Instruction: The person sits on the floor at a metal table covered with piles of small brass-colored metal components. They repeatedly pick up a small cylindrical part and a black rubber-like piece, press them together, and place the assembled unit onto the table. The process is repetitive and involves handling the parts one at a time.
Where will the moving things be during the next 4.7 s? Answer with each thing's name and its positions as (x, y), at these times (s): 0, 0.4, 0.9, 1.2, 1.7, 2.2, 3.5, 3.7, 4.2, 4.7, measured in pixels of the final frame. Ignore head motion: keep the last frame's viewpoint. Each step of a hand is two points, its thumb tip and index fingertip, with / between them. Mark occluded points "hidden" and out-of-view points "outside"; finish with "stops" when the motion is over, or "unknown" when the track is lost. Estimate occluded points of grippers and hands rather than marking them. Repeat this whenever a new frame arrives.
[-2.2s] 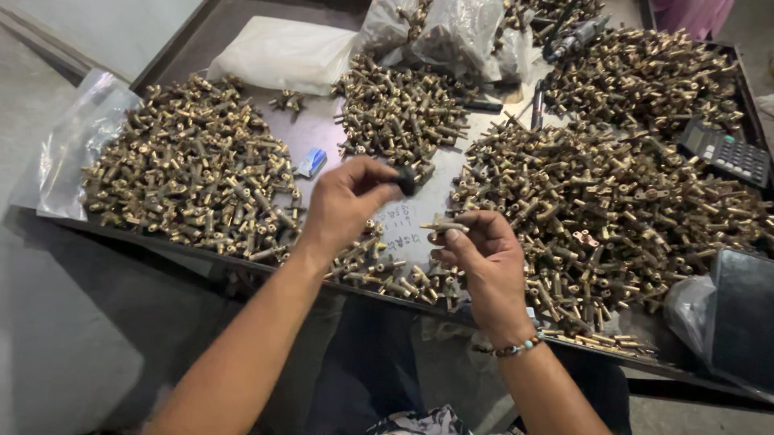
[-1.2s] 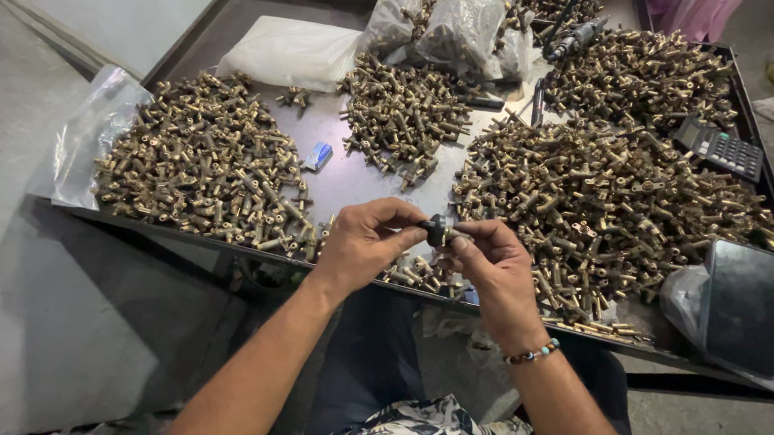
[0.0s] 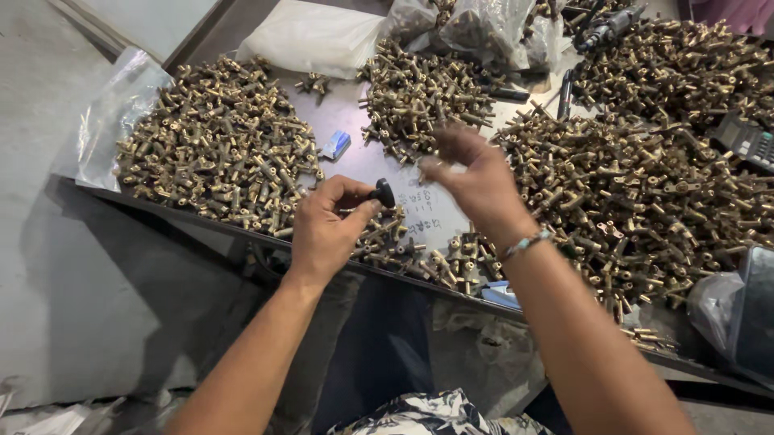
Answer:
black knob-shaped piece: (383, 193) (374, 194) (382, 202) (402, 215) (429, 226) (428, 222) (434, 251) (435, 251) (447, 249) (385, 208)
small brass valve part: hidden hidden (407, 223) (455, 204) (453, 228) (453, 231) (451, 251) (452, 250) (462, 248) (440, 124)
left hand: (375, 203)/(370, 195) (365, 203)/(360, 197) (374, 210)/(370, 202) (396, 226)/(391, 213) (415, 237)/(413, 222) (416, 231)/(416, 215) (420, 238)/(423, 241) (420, 239)/(426, 243) (429, 258)/(432, 244) (376, 217)/(370, 206)
right hand: (421, 163)/(433, 133) (378, 241)/(383, 230) (406, 231)/(411, 223) (447, 213)/(456, 209) (466, 202)/(449, 225) (464, 221)/(459, 241) (452, 251)/(457, 246) (453, 253)/(456, 246) (467, 234)/(462, 253) (464, 149)/(453, 149)

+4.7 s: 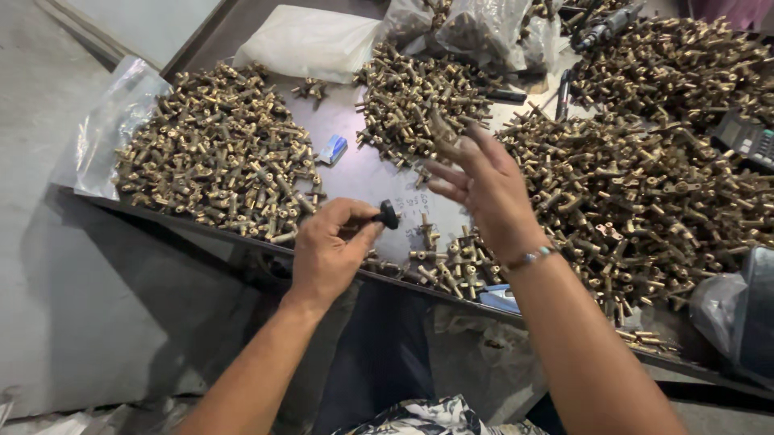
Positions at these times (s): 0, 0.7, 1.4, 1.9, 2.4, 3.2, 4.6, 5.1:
black knob-shaped piece: (387, 215) (410, 224) (438, 236) (438, 251) (450, 255) (348, 207) (433, 248) (399, 219)
small brass valve part: hidden (439, 221) (459, 240) (453, 250) (467, 256) hidden hidden hidden
small brass valve part: hidden hidden hidden hidden hidden (380, 219) (455, 247) (466, 203)
left hand: (379, 224)/(373, 213) (400, 234)/(397, 219) (423, 241)/(427, 225) (427, 244)/(431, 240) (427, 262)/(432, 247) (341, 218)/(336, 211) (421, 249)/(425, 238) (391, 232)/(387, 217)
right hand: (467, 156)/(456, 156) (442, 231)/(445, 222) (465, 251)/(455, 244) (460, 261)/(454, 244) (473, 252)/(469, 269) (382, 226)/(380, 208) (457, 249)/(449, 248) (482, 187)/(470, 217)

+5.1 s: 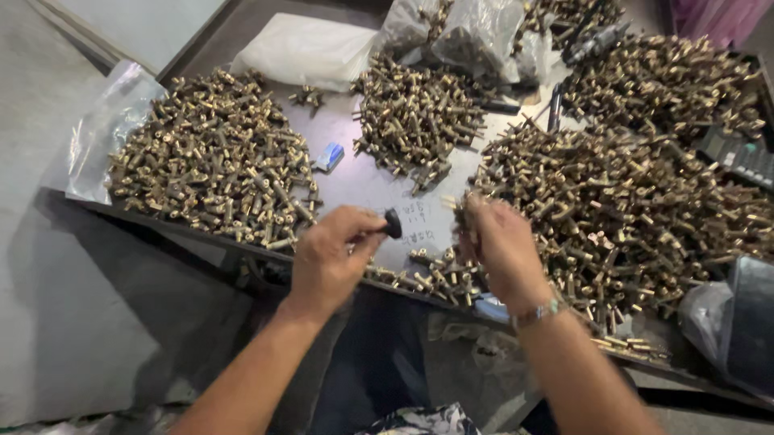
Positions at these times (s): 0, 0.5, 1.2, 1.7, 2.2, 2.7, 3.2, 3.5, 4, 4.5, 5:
black knob-shaped piece: (392, 224) (366, 227) (420, 242) (426, 261) (429, 257) (339, 205) (342, 220) (369, 226) (408, 241) (409, 256) (414, 268)
small brass valve part: hidden (416, 252) (447, 245) (444, 261) (444, 257) hidden hidden hidden hidden hidden hidden
small brass valve part: hidden hidden hidden hidden hidden hidden (372, 220) (406, 225) (434, 245) (427, 257) (434, 269)
left hand: (385, 236)/(381, 221) (357, 238)/(353, 225) (410, 251)/(409, 238) (413, 255)/(419, 250) (413, 264)/(415, 253) (331, 219)/(325, 208) (334, 231)/(328, 220) (362, 239)/(357, 224) (396, 250)/(396, 236) (397, 258)/(398, 247) (395, 273)/(398, 264)
right hand: (473, 192)/(462, 222) (407, 264)/(417, 245) (460, 245)/(456, 241) (450, 273)/(450, 261) (457, 250)/(450, 257) (425, 146)/(453, 107) (369, 225)/(373, 219) (420, 227)/(413, 212) (450, 242)/(442, 253) (434, 261)/(425, 257) (440, 261)/(437, 282)

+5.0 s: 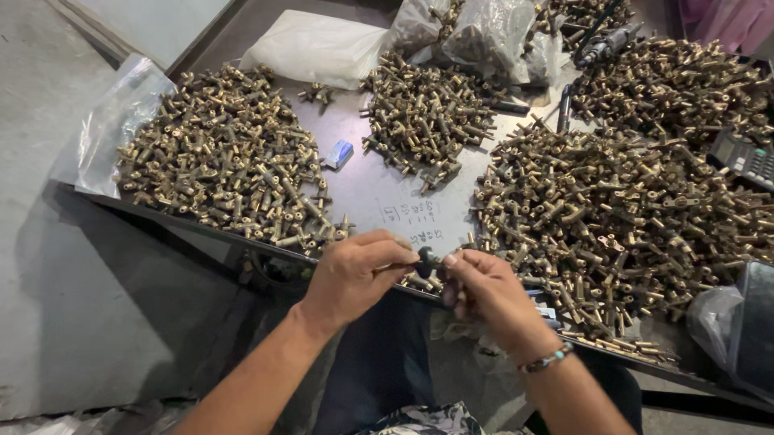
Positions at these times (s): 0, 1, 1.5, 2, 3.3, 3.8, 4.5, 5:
black knob-shaped piece: (426, 262) (325, 212) (369, 227) (404, 234) (349, 212) (340, 211) (391, 225) (403, 250)
small brass valve part: hidden hidden (410, 207) (432, 235) (443, 202) hidden hidden hidden
small brass valve part: hidden hidden hidden hidden hidden hidden (419, 224) (427, 252)
left hand: (407, 267)/(410, 258) (317, 224)/(312, 213) (361, 239)/(359, 227) (395, 246)/(395, 232) (342, 221)/(334, 211) (332, 222)/(325, 213) (380, 235)/(379, 223) (392, 244)/(394, 243)
right hand: (450, 257)/(447, 278) (347, 234)/(341, 228) (404, 210)/(409, 211) (436, 236)/(431, 229) (449, 191)/(443, 198) (352, 241)/(362, 225) (423, 227)/(424, 224) (425, 266)/(428, 256)

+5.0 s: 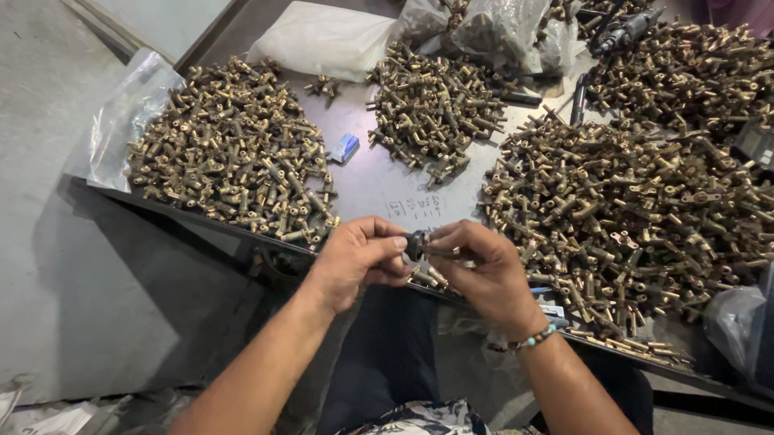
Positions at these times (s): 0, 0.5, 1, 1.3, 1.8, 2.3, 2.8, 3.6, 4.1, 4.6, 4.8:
black knob-shaped piece: (414, 247) (429, 255) (372, 215) (364, 213) (363, 219) (410, 234) (419, 249) (388, 216) (370, 213) (411, 231) (416, 238)
small brass valve part: (438, 249) (446, 259) (449, 214) hidden hidden hidden hidden hidden hidden hidden hidden
small brass valve part: hidden hidden hidden hidden (395, 218) (435, 233) (437, 251) (458, 210) hidden hidden hidden
small brass valve part: hidden hidden hidden hidden hidden hidden hidden (396, 246) (389, 239) (441, 231) (440, 239)
left hand: (402, 240)/(404, 239) (415, 262)/(415, 251) (366, 224)/(358, 212) (355, 223)/(347, 213) (356, 230)/(350, 220) (398, 242)/(401, 228) (408, 252)/(410, 242) (379, 227)/(376, 216) (362, 225)/(357, 212) (402, 242)/(401, 228) (404, 248)/(405, 234)
right hand: (435, 263)/(439, 253) (453, 252)/(451, 258) (459, 207)/(458, 215) (421, 164)/(444, 127) (390, 218)/(396, 213) (450, 230)/(439, 238) (442, 252)/(434, 247) (468, 186)/(453, 213) (388, 249)/(397, 237) (446, 231)/(440, 228) (445, 242)/(442, 234)

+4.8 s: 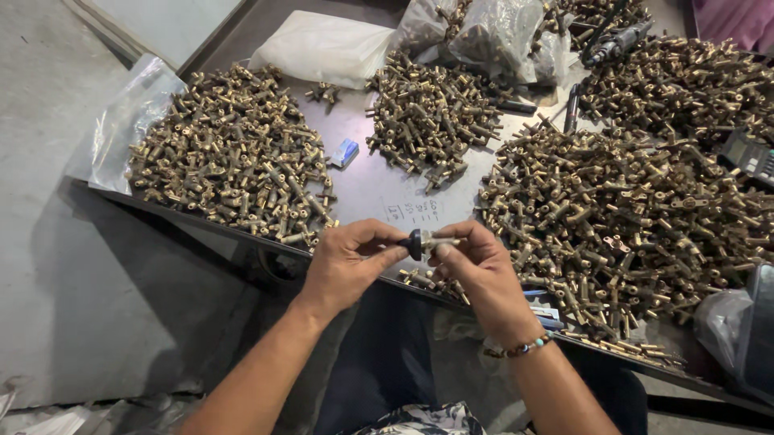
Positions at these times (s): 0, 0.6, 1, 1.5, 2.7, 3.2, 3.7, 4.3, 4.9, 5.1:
black knob-shaped piece: (414, 244) (420, 253) (413, 243) (387, 228) (403, 236) (404, 241) (422, 253) (421, 263) (418, 248) (415, 242)
small brass valve part: hidden hidden hidden hidden (434, 258) (435, 240) (444, 255) (439, 265) (436, 249) (446, 242)
left hand: (402, 253)/(403, 240) (409, 261)/(410, 247) (400, 251)/(399, 238) (379, 239)/(374, 229) (393, 246)/(391, 235) (394, 249)/(394, 237) (411, 259)/(412, 247) (410, 266)/(414, 253) (405, 255)/(404, 243) (401, 249)/(401, 236)
right hand: (442, 247)/(438, 240) (446, 255)/(441, 252) (455, 237)/(452, 244) (415, 262)/(418, 245) (438, 263)/(441, 253) (433, 253)/(440, 241) (444, 267)/(442, 256) (443, 274)/(444, 262) (445, 244)/(445, 250) (460, 236)/(459, 240)

